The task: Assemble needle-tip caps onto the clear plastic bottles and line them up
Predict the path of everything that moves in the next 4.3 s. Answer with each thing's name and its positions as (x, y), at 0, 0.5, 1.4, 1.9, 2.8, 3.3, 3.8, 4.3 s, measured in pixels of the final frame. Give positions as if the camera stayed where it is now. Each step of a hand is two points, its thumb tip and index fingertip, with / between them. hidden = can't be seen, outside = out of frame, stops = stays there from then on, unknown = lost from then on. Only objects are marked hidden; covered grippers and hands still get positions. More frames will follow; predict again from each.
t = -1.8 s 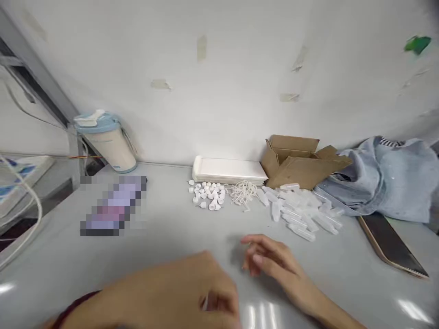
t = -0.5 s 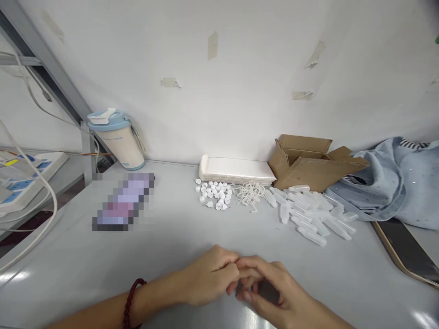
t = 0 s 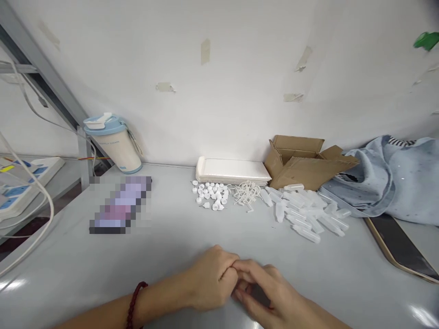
clear plastic bottle: (280, 212) (280, 212) (275, 213) (247, 233) (249, 238) (249, 243) stops
white needle-tip cap: hidden hidden (231, 217) (237, 226) (244, 228) (245, 222) (244, 228) (248, 228)
left hand: (232, 274)/(231, 286) (218, 226)/(221, 234) (229, 216)/(233, 220) (235, 231)/(239, 235) (236, 240)/(253, 233) (242, 252)/(250, 231) (241, 248)/(254, 235) (243, 247)/(253, 235)
right hand: (243, 292)/(226, 276) (260, 239)/(251, 234) (293, 221)/(269, 213) (252, 238)/(241, 225) (248, 242)/(242, 224) (253, 242)/(241, 229) (250, 252)/(236, 232) (248, 249)/(242, 232)

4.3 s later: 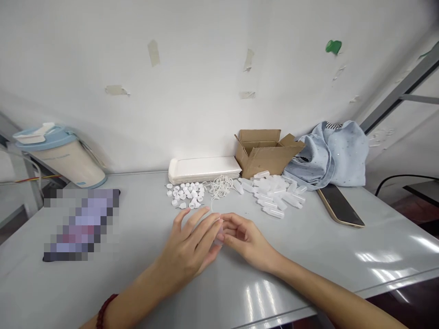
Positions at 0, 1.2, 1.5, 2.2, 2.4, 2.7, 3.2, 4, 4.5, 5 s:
clear plastic bottle: (219, 232) (177, 237) (160, 247) (157, 247) stops
white needle-tip cap: (218, 218) (175, 222) (161, 229) (158, 229) (159, 231) (157, 230) (158, 228) (160, 225) stops
white needle-tip cap: hidden hidden hidden hidden hidden hidden hidden hidden (218, 191) (205, 214)
left hand: (215, 236)/(222, 223) (174, 244)/(180, 232) (153, 252)/(163, 242) (151, 258)/(163, 243) (148, 259)/(165, 243) (157, 254)/(168, 233) (176, 212)/(186, 208) (210, 200)/(220, 201) (215, 192)/(217, 195) (201, 220)/(205, 224)
right hand: (218, 236)/(213, 223) (224, 217)/(222, 220) (223, 218)/(222, 223) (224, 218)/(221, 220) (224, 218)/(221, 220) (224, 218)/(221, 221) (229, 209)/(228, 211) (240, 199)/(235, 194) (242, 198)/(238, 201) (242, 199)/(239, 194)

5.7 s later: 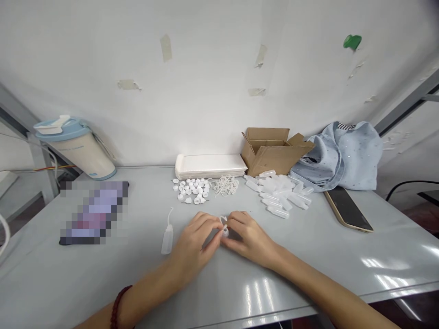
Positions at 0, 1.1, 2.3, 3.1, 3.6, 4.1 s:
clear plastic bottle: (167, 239) (167, 239) (167, 239) (167, 239) (161, 244) (158, 246)
clear plastic bottle: (226, 230) (225, 224) (224, 233) (173, 241) (170, 242) (166, 243)
white needle-tip cap: (223, 222) (225, 215) (225, 215) (178, 224) stops
left hand: (218, 230)/(224, 234) (212, 229)/(227, 220) (224, 238)/(230, 222) (166, 248)/(174, 237) (158, 250)/(176, 235) (153, 252)/(175, 237)
right hand: (220, 236)/(225, 238) (224, 231)/(220, 212) (225, 229)/(218, 226) (237, 231)/(233, 238) (237, 231)/(231, 235) (238, 231)/(231, 235)

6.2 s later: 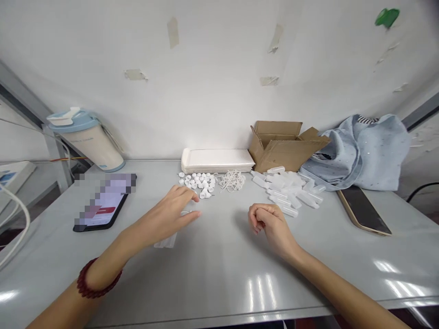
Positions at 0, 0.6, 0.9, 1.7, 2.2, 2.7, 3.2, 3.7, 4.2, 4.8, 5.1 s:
clear plastic bottle: (261, 183) (261, 183) (261, 183) (261, 183) (261, 183) (256, 183) (252, 190) (226, 222) (226, 220) stops
white needle-tip cap: hidden (236, 180) (234, 168) (233, 167) (226, 180) (207, 206) (213, 212) (212, 214) (220, 209) (222, 205) (224, 204)
left hand: (199, 211)/(198, 207) (236, 183)/(235, 185) (235, 169)/(234, 172) (234, 167)/(232, 170) (228, 181)/(225, 184) (207, 209)/(206, 216) (210, 217)/(210, 220) (214, 218)/(214, 220) (214, 225)/(223, 216) (216, 227)/(226, 215) (226, 235)/(231, 215)
right hand: (256, 218)/(257, 228) (256, 203)/(250, 209) (263, 199)/(264, 207) (263, 201)/(268, 210) (265, 198)/(269, 206) (261, 191)/(250, 183) (252, 196)/(247, 184) (228, 229)/(232, 225) (226, 232)/(222, 209) (230, 225)/(226, 210) (228, 227)/(226, 213)

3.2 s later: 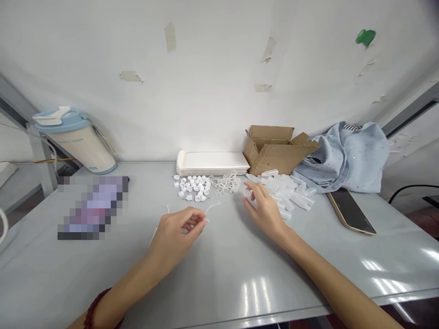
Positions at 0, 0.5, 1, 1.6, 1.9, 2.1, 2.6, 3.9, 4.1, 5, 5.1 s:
clear plastic bottle: (247, 193) (221, 225) (222, 223) (225, 220) (224, 223) (223, 225) (183, 239) (173, 239) stops
white needle-tip cap: (208, 215) (207, 217) (215, 212) (218, 208) (219, 207) (219, 208) (188, 217) (180, 219) stops
left hand: (205, 220)/(206, 223) (210, 221)/(209, 223) (210, 228)/(219, 218) (211, 230)/(221, 218) (222, 238)/(227, 217) (220, 235)/(227, 216) (178, 247)/(189, 222) (166, 247)/(181, 226) (166, 248)/(181, 225) (223, 183)/(224, 188) (220, 176)/(221, 180)
right hand: (247, 198)/(242, 186) (224, 232)/(228, 228) (221, 235)/(217, 212) (225, 228)/(221, 213) (223, 230)/(221, 215) (221, 234)/(220, 217) (232, 216)/(230, 214) (233, 217)/(230, 220) (233, 217)/(230, 220) (273, 203)/(266, 200) (277, 204)/(270, 200)

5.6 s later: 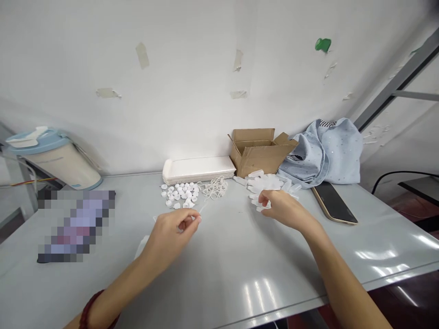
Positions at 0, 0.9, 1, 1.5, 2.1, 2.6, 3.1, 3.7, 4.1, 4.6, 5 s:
clear plastic bottle: (265, 207) (218, 241) (217, 242) (213, 245) (210, 240) (208, 238) (208, 235) (208, 241) (181, 244) (170, 250) (168, 250)
white needle-tip cap: (200, 212) (208, 229) (209, 231) (210, 232) (211, 229) (209, 228) (210, 219) (211, 219) (187, 224) (176, 227) (175, 227)
left hand: (197, 216)/(199, 221) (207, 234)/(211, 238) (207, 235)/(212, 239) (206, 236)/(212, 240) (209, 236)/(217, 239) (208, 234)/(211, 235) (212, 240)/(218, 229) (213, 246)/(221, 228) (183, 255)/(190, 230) (168, 261)/(178, 237) (165, 260)/(177, 236)
right hand: (267, 210)/(261, 206) (218, 242)/(218, 238) (217, 244)/(215, 238) (212, 247)/(212, 239) (213, 241)/(214, 233) (211, 242)/(208, 235) (209, 236)/(208, 228) (209, 239)/(209, 230) (214, 231)/(213, 228) (216, 225)/(215, 224) (217, 224)/(216, 224)

